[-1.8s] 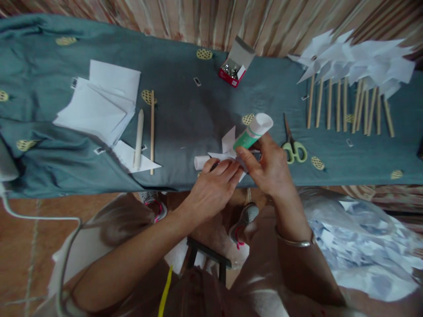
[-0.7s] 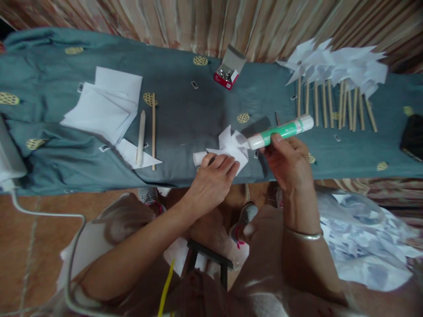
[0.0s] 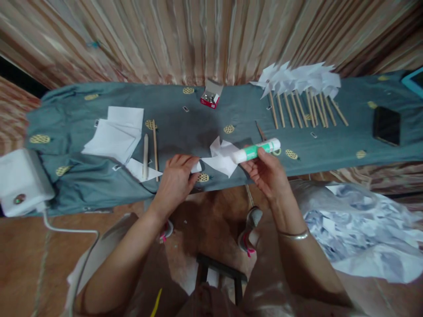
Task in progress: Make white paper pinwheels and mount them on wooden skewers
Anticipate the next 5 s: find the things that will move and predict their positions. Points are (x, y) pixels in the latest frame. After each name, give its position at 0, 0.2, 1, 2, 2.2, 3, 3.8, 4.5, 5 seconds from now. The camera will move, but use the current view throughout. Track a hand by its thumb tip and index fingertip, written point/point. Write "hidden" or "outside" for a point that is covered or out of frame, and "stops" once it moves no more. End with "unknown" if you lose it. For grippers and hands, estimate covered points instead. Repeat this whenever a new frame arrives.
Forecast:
green and white glue stick: (256, 151) (243, 156) (239, 160) (199, 144) (190, 141) stops
white glue stick cap: (196, 167) (203, 169) (215, 168) (184, 156) (176, 152) stops
folded white paper pinwheel: (223, 158) (223, 158) (223, 158) (223, 158) (223, 158) (227, 151) (227, 149) (225, 148) (224, 147)
left hand: (197, 172)/(200, 160) (205, 173)/(207, 161) (215, 175)/(217, 159) (196, 158)/(193, 150) (186, 152)/(183, 145) (223, 170)/(224, 167) (220, 163)/(221, 164) stops
right hand: (257, 149)/(255, 151) (246, 156)/(244, 160) (238, 164)/(238, 163) (246, 161)/(244, 155) (252, 164)/(247, 158) (236, 162)/(234, 159) (233, 163)/(230, 161) (228, 161)/(226, 163) (228, 161)/(225, 162)

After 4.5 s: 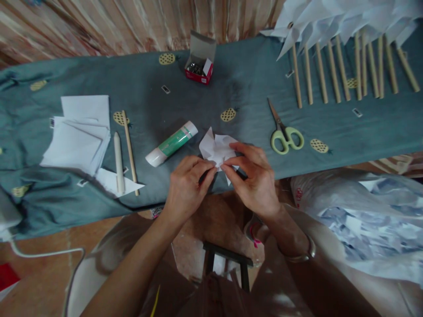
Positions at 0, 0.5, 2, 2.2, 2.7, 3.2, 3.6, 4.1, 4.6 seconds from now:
folded white paper pinwheel: (218, 153) (216, 152) (214, 151) (214, 151) (214, 153) (214, 161) (210, 171) (214, 173) (207, 167)
left hand: (216, 169)/(216, 168) (215, 168)/(214, 171) (214, 168)/(212, 174) (213, 169)/(212, 173) (214, 175)/(218, 171) (203, 174)/(211, 168) (198, 173)/(205, 166) (203, 181)/(210, 173) (208, 178)/(214, 171)
right hand: (226, 166)/(224, 168) (226, 166)/(222, 167) (225, 169)/(214, 162) (224, 169)/(214, 161) (229, 172)/(215, 161) (247, 164)/(234, 149) (237, 175)/(229, 161) (235, 166)/(232, 156) (229, 166)/(220, 161)

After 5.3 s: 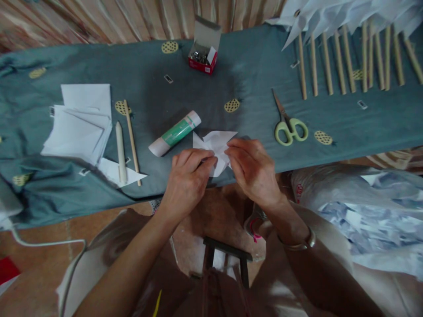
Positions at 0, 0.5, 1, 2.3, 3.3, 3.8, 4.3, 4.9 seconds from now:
folded white paper pinwheel: (217, 151) (217, 150) (217, 149) (213, 151) (213, 156) (224, 158) stops
left hand: (213, 169)/(218, 160) (212, 165)/(222, 158) (214, 163)/(221, 158) (205, 164)/(213, 158) (201, 157)/(200, 138) (221, 184)/(228, 175) (225, 185)/(229, 172) (225, 184)/(229, 172)
right hand: (232, 157)/(222, 154) (232, 158)/(221, 156) (231, 160)/(219, 155) (228, 163)/(215, 157) (236, 146)/(231, 130) (243, 164)/(241, 156) (239, 159)/(232, 155) (238, 164)/(229, 159)

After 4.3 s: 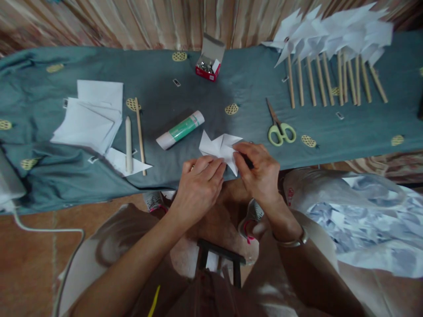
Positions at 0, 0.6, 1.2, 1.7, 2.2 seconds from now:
left hand: (224, 176)/(228, 166) (224, 176)/(227, 166) (224, 174)/(229, 162) (222, 174)/(230, 158) (222, 172)/(230, 156)

